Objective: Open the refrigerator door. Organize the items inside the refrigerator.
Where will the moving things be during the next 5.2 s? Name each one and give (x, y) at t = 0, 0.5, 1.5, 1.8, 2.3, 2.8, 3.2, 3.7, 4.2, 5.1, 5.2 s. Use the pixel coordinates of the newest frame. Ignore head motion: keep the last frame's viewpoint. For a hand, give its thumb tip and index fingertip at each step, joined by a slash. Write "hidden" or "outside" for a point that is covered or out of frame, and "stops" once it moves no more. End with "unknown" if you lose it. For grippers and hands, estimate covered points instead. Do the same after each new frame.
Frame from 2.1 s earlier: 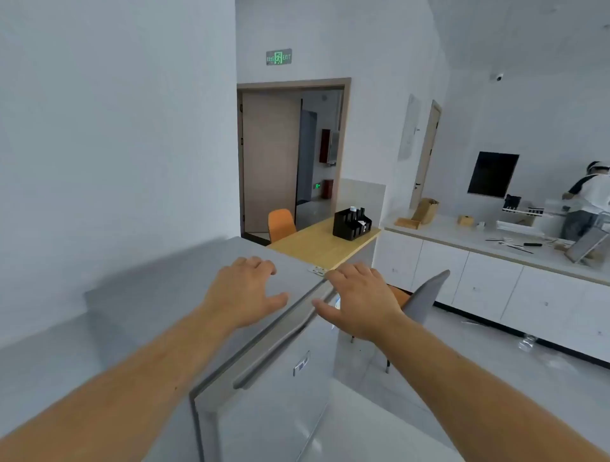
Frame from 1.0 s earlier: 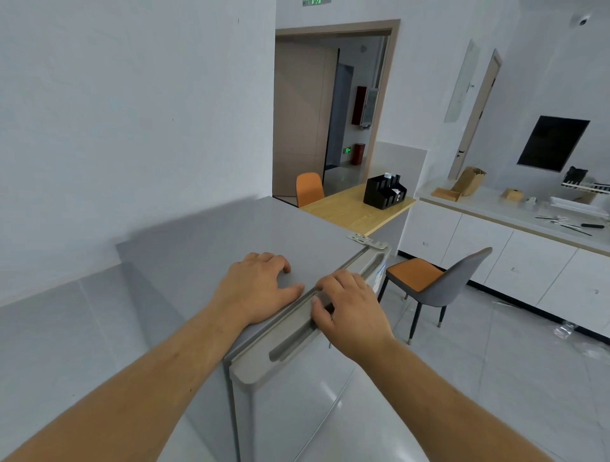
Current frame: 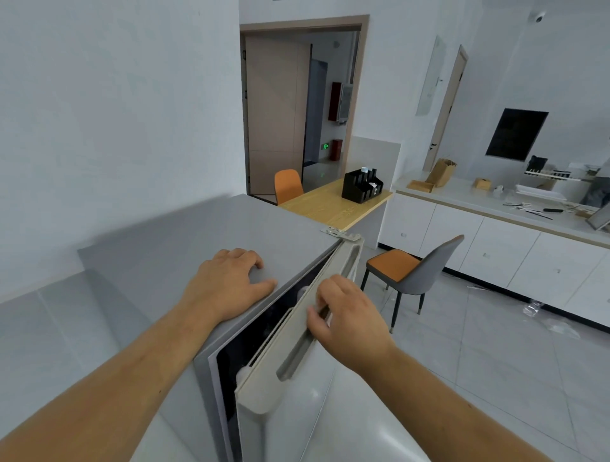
grey mini fridge door: (300, 371) (313, 385) (408, 382) (418, 378) (434, 367) (438, 357) (443, 360) (354, 302) stops
clear jar with teal lid: hidden hidden (268, 327) (268, 327) (268, 327) (268, 327) (268, 327) (268, 327) (268, 327) (257, 329) (256, 329)
left hand: (274, 279)/(260, 267) (272, 279)/(259, 268) (283, 284)/(280, 272) (284, 283)/(280, 270) (284, 285)/(282, 267) (286, 286)/(284, 265) (282, 294)/(279, 277) (322, 361)/(307, 339) (288, 363)/(268, 353) (278, 360)/(258, 351) (279, 359)/(259, 351)
right hand: (311, 304)/(319, 309) (298, 317)/(315, 274) (409, 322)/(421, 304) (421, 318)/(440, 304) (450, 311)/(463, 288) (459, 306)/(471, 281) (462, 315)/(471, 280) (388, 341)/(384, 321) (304, 335)/(309, 344) (258, 341)/(262, 312) (257, 338)/(261, 313)

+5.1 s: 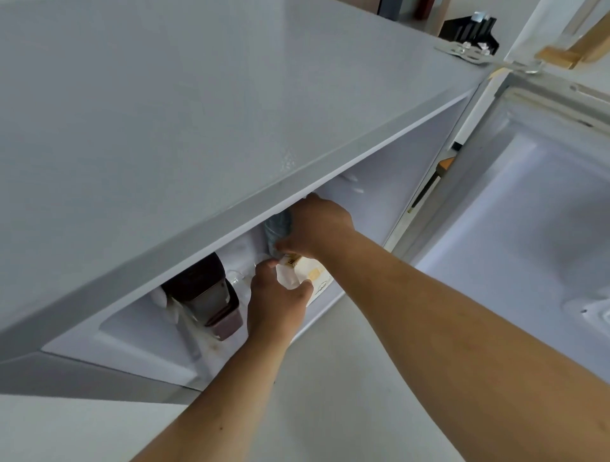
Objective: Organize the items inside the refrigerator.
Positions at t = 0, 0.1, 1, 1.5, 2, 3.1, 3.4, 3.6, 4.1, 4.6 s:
white paper bag with yellow labels: (307, 273) (307, 273) (329, 255) (329, 232) (326, 225) stops
clear plastic measuring cup: hidden hidden hidden hidden hidden (314, 268) (308, 283) (308, 287) (295, 289) (301, 288)
small clear plastic cup: (238, 282) (238, 282) (238, 282) (238, 282) (238, 282) (238, 282) (238, 282) (238, 282) (238, 282) (263, 282)
left hand: (305, 280)/(278, 262) (307, 279)/(280, 261) (333, 283)/(309, 265) (356, 264)/(331, 244) (332, 263)/(321, 251) (296, 273)/(286, 269) (295, 288)/(287, 287) (293, 291)/(287, 299) (278, 293)/(255, 289) (266, 300)/(265, 299)
right hand: (278, 249)/(290, 208) (277, 245)/(289, 208) (323, 261)/(341, 248) (344, 227)/(338, 208) (338, 217)/(339, 202) (334, 270)/(335, 269) (330, 286)/(328, 285) (331, 289)/(323, 292) (297, 277)/(294, 269) (288, 270)/(305, 256)

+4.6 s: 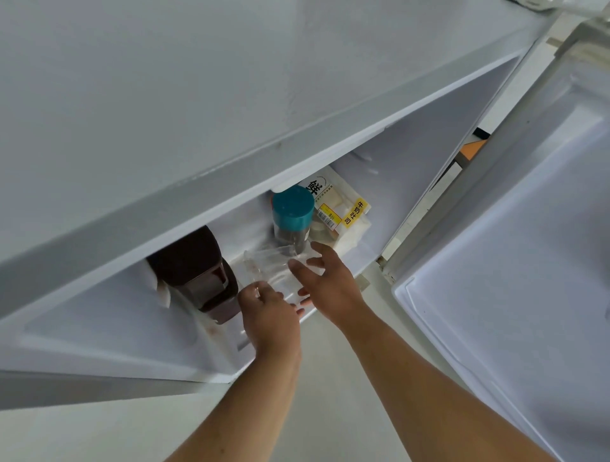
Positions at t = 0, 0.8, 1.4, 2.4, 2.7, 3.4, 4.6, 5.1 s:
dark brown lidded container: (191, 264) (191, 264) (191, 264) (232, 239) (249, 237) (251, 255) (263, 244) (263, 244)
dark brown lidded container: (223, 304) (223, 304) (223, 304) (223, 304) (223, 304) (223, 304) (201, 280) (212, 268)
clear plastic measuring cup: (303, 276) (305, 261) (307, 268) (297, 278) stops
left hand: (266, 286)/(265, 284) (305, 256)/(297, 252) (287, 267)/(283, 272) (248, 244)/(277, 249) (272, 239)/(299, 244) (271, 272)/(294, 281) (248, 320)/(237, 315) unknown
right hand: (291, 256)/(310, 242) (302, 263)/(300, 229) (306, 284)/(311, 235) (253, 216)/(267, 237) (273, 212)/(282, 231) (276, 255)/(285, 260) (221, 290)/(211, 265) (215, 302)/(199, 273)

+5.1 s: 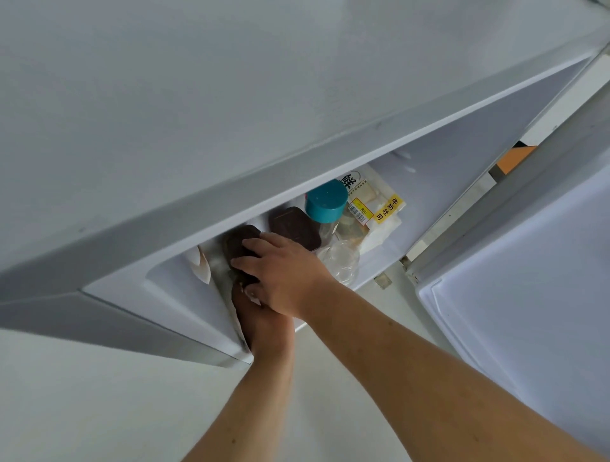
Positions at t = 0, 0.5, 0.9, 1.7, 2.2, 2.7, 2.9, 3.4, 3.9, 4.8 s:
dark brown lidded container: (244, 251) (264, 266) stops
clear plastic measuring cup: (339, 260) (342, 262) (343, 262) (406, 292) (422, 309) (509, 418) outside outside outside (173, 432)
small clear plastic cup: hidden hidden (313, 266) (353, 274) (363, 284) (397, 348) (415, 412) outside outside (158, 405)
right hand: (247, 284)/(233, 255) (291, 255)/(291, 228) (330, 270)/(335, 232) (383, 301)/(399, 263) (400, 313)/(416, 276) (456, 395)/(474, 337) outside/(500, 397) outside outside/(308, 434) (184, 439)/(196, 388)

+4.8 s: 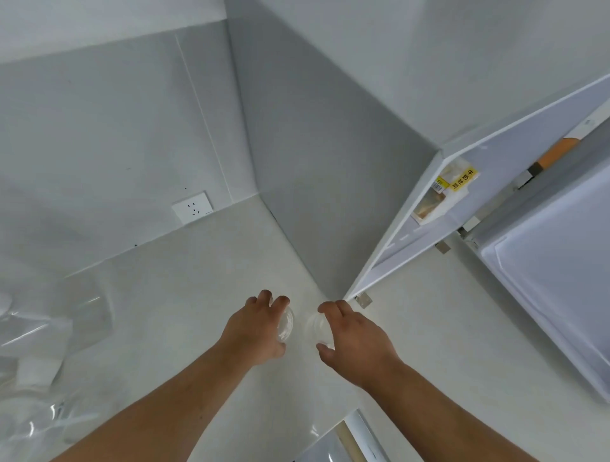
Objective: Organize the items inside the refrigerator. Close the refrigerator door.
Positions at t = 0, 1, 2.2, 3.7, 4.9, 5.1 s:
grey mini fridge door: (558, 267) (558, 267) (558, 267) (558, 267) outside outside
clear plastic measuring cup: (320, 330) (304, 330) (375, 345) hidden hidden hidden
small clear plastic cup: (284, 325) (276, 328) (319, 340) hidden hidden hidden
left hand: (282, 346)/(284, 301) (279, 347)/(279, 304) (326, 343)/(310, 312) outside (602, 60)/(596, 50) (603, 60)/(596, 47)
right hand: (319, 341)/(322, 307) (304, 343)/(306, 311) (363, 351)/(372, 310) outside outside outside

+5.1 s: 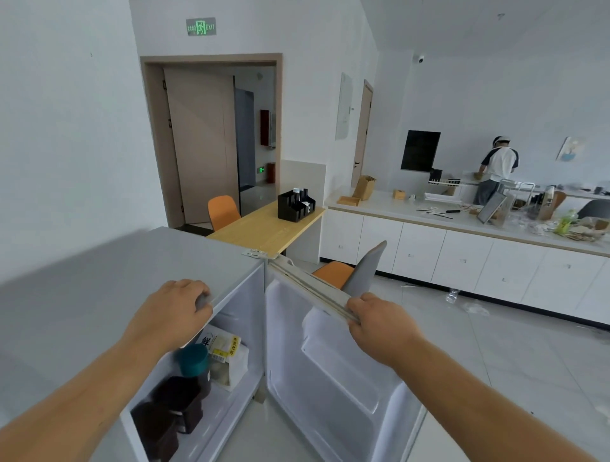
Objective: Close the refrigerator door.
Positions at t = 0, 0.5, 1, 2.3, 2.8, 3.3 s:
grey mini fridge door: (334, 371) (299, 394) (248, 402) (201, 407) (193, 405) (193, 398)
left hand: (205, 301)/(205, 293) (204, 299)/(205, 292) (202, 300)/(205, 295) (203, 298)/(214, 291) (203, 294)/(211, 287) (218, 294)/(213, 278)
right hand: (352, 315)/(350, 314) (302, 332)/(301, 340) (244, 353)/(246, 363) (178, 360)/(186, 333) (180, 359)/(187, 333) (215, 328)/(226, 294)

